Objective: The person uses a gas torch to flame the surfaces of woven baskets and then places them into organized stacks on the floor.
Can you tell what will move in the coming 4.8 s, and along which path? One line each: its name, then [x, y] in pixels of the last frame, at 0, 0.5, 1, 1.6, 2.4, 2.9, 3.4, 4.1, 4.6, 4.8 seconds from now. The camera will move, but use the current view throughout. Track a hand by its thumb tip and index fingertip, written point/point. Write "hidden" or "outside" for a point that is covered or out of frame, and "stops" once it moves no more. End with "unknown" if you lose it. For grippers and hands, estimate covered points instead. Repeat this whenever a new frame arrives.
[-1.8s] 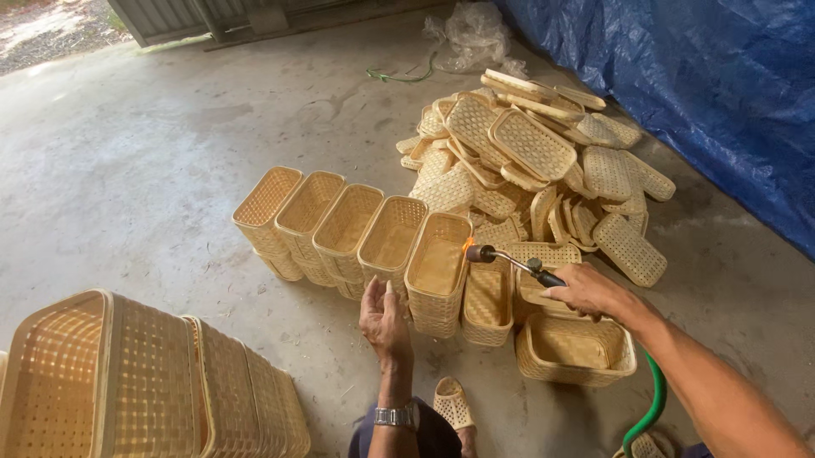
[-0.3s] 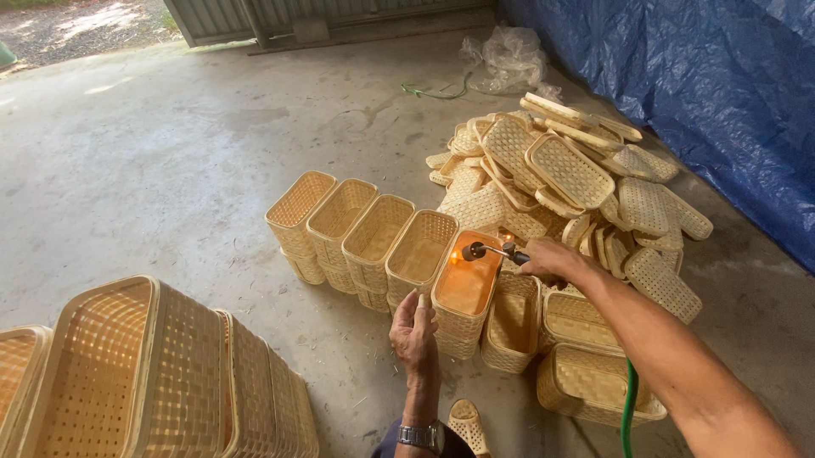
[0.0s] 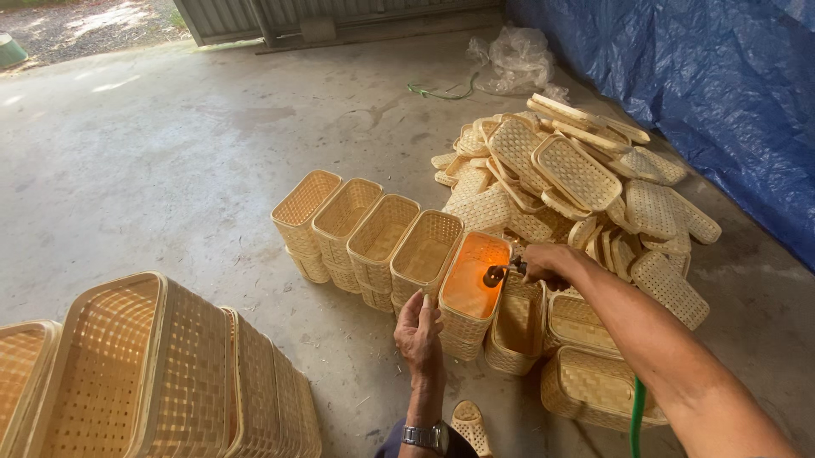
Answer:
gas torch with green hose: [514, 267] [507, 263] [516, 281] [499, 279] [496, 316] [519, 335] [574, 328] [598, 315] [690, 385] [697, 409]
rectangular woven bamboo basket: [474, 285] [474, 285] [474, 285] [474, 285] [474, 285] [474, 285] [470, 288] [477, 293] [485, 314] [490, 326]
left hand: [426, 299]/[421, 290] [425, 298]/[420, 291] [424, 299]/[419, 290] [414, 303]/[410, 292] [397, 310]/[393, 302] [394, 310]/[389, 303] [437, 305]/[427, 321] [451, 318]/[442, 306] [422, 295]/[418, 287] [428, 281]/[424, 278]
right hand: [527, 278]/[540, 282] [516, 276]/[531, 284] [534, 286]/[550, 293] [522, 298]/[546, 296] [519, 339]/[535, 328] [546, 363]/[569, 363] [589, 354]/[609, 367] [615, 337]/[629, 355] [719, 416]/[733, 446] [733, 442]/outside

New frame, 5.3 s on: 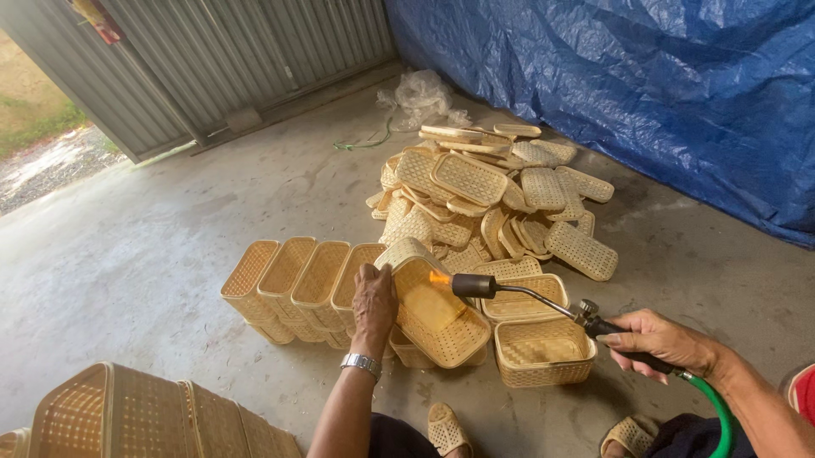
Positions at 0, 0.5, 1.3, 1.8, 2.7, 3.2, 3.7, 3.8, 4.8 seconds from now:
gas torch with green hose: [577, 318] [585, 320] [570, 339] [539, 360] [581, 347] [601, 337] [594, 325] [590, 325] [577, 347]
rectangular woven bamboo basket: [430, 304] [437, 312] [423, 298] [390, 296] [413, 291] [411, 294] [411, 313] [410, 314] [402, 300]
left hand: [393, 277]/[390, 270] [405, 278]/[407, 261] [395, 265]/[377, 259] [353, 290]/[346, 294] [346, 310]/[359, 300] [332, 293]/[344, 283] [344, 290]/[352, 281] [346, 289]/[354, 281] [338, 295]/[345, 290]
right hand: [607, 334]/[618, 355] [613, 341]/[617, 360] [591, 366]/[600, 381] [560, 379]/[573, 393] [607, 365]/[613, 382] [626, 357]/[638, 378] [623, 345]/[631, 365] [620, 347]/[629, 365] [606, 365]/[610, 377]

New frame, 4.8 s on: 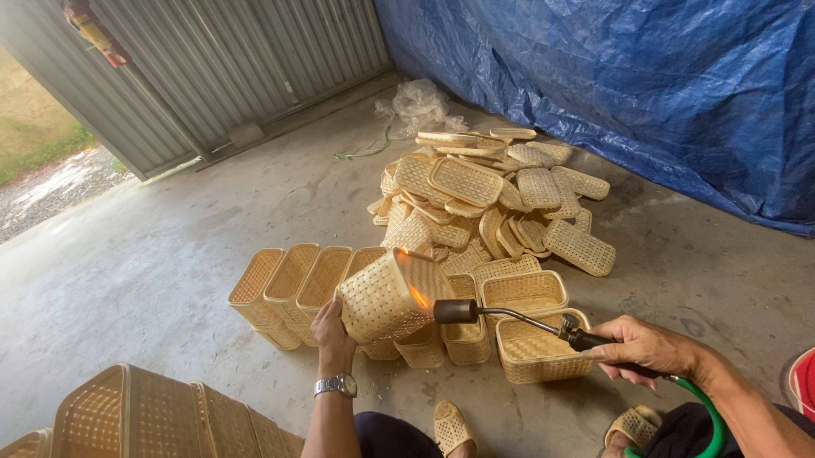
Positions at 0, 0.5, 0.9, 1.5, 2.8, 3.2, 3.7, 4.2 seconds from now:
gas torch with green hose: [560, 333] [556, 334] [564, 323] [556, 300] [557, 315] [532, 292] [475, 302] [481, 289]
rectangular woven bamboo basket: [395, 298] [390, 296] [394, 296] [403, 316] [371, 281] [388, 312] [421, 282] [418, 279]
left hand: [334, 296]/[341, 291] [328, 302]/[334, 296] [324, 297]/[333, 291] [371, 284]/[378, 286] [320, 304]/[328, 295] [378, 304]/[375, 299] [426, 354]/[429, 350] [425, 349]/[428, 346]
right hand: [588, 349]/[593, 361] [583, 353]/[584, 361] [584, 337]/[595, 353] [582, 314]/[601, 331] [579, 329]/[594, 346] [551, 313]/[563, 323] [505, 326]/[524, 322] [511, 310]/[531, 312]

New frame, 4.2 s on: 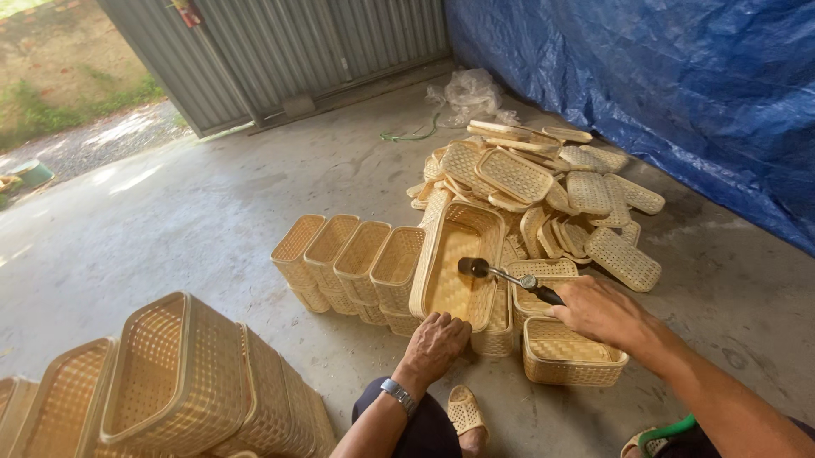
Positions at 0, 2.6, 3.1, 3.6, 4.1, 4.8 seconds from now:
gas torch with green hose: [522, 284] [567, 255] [607, 293] [580, 339] [627, 334] [617, 375]
rectangular woven bamboo basket: [458, 265] outside outside hidden hidden hidden
left hand: [456, 335]/[459, 333] outside [367, 455]/[340, 420] [487, 309]/[480, 292] [472, 297]/[464, 289] [473, 291]/[466, 284]
right hand: [551, 309]/[573, 314] [589, 299]/[594, 309] [620, 325]/[635, 339] [588, 360]/[606, 373] [629, 355]/[649, 371] [622, 394]/[639, 415]

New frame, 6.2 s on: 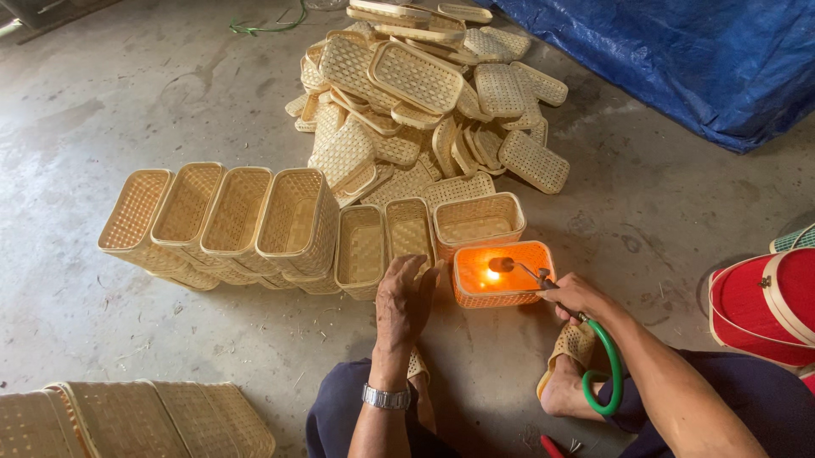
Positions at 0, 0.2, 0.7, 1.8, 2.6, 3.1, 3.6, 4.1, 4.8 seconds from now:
gas torch with green hose: [539, 277] [528, 277] [530, 275] [640, 258] [646, 282] [618, 299] [662, 295] [665, 284] [616, 289]
rectangular woven bamboo basket: [503, 275] [503, 275] [503, 275] [511, 310] [502, 322] [439, 283] [414, 286] [401, 275] [374, 226]
left hand: [435, 270]/[424, 257] [439, 271]/[427, 258] [440, 272]/[427, 261] [502, 340]/[497, 306] [494, 326]/[483, 313] [380, 274]/[385, 297] [327, 273]/[335, 285] [322, 279]/[345, 266] [332, 270]/[348, 252]
right hand: [540, 295]/[554, 307] [537, 291]/[546, 302] [538, 291]/[550, 300] [644, 291]/[643, 306] [655, 312]/[662, 328] [642, 341]/[655, 353] [687, 322]/[707, 342] [692, 315]/[689, 323] [635, 321]/[638, 336]

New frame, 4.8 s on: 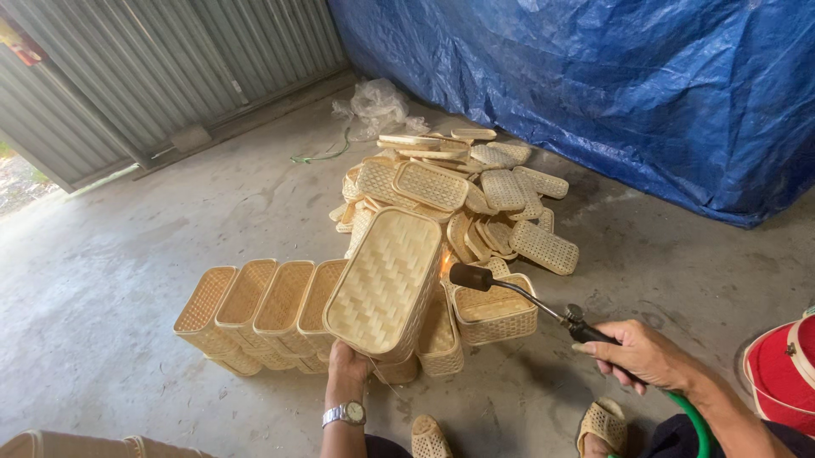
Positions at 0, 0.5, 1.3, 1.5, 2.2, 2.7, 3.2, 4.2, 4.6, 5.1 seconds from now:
gas torch with green hose: [567, 322] [548, 344] [567, 306] [553, 308] [533, 333] [530, 350] [521, 350] [539, 338] [585, 340] [603, 312]
rectangular woven bamboo basket: [386, 286] [376, 283] [405, 309] [407, 306] [397, 292] [391, 301] [387, 295] [388, 280] [405, 287] [429, 329]
left hand: [350, 319]/[364, 306] [332, 325]/[353, 307] [344, 311]/[358, 316] [359, 310]/[368, 329] [368, 312]/[377, 302] [349, 319]/[356, 308] [347, 326]/[357, 311] [345, 325]/[356, 309] [337, 325]/[352, 309] [366, 318]/[381, 315]
right hand: [583, 346]/[592, 363] [571, 372]/[581, 391] [582, 331]/[600, 353] [568, 336]/[586, 354] [552, 357]/[572, 373] [551, 375]/[564, 388] [539, 386]/[550, 396] [555, 366]/[565, 383] [605, 355]/[609, 374] [620, 332]/[641, 356]

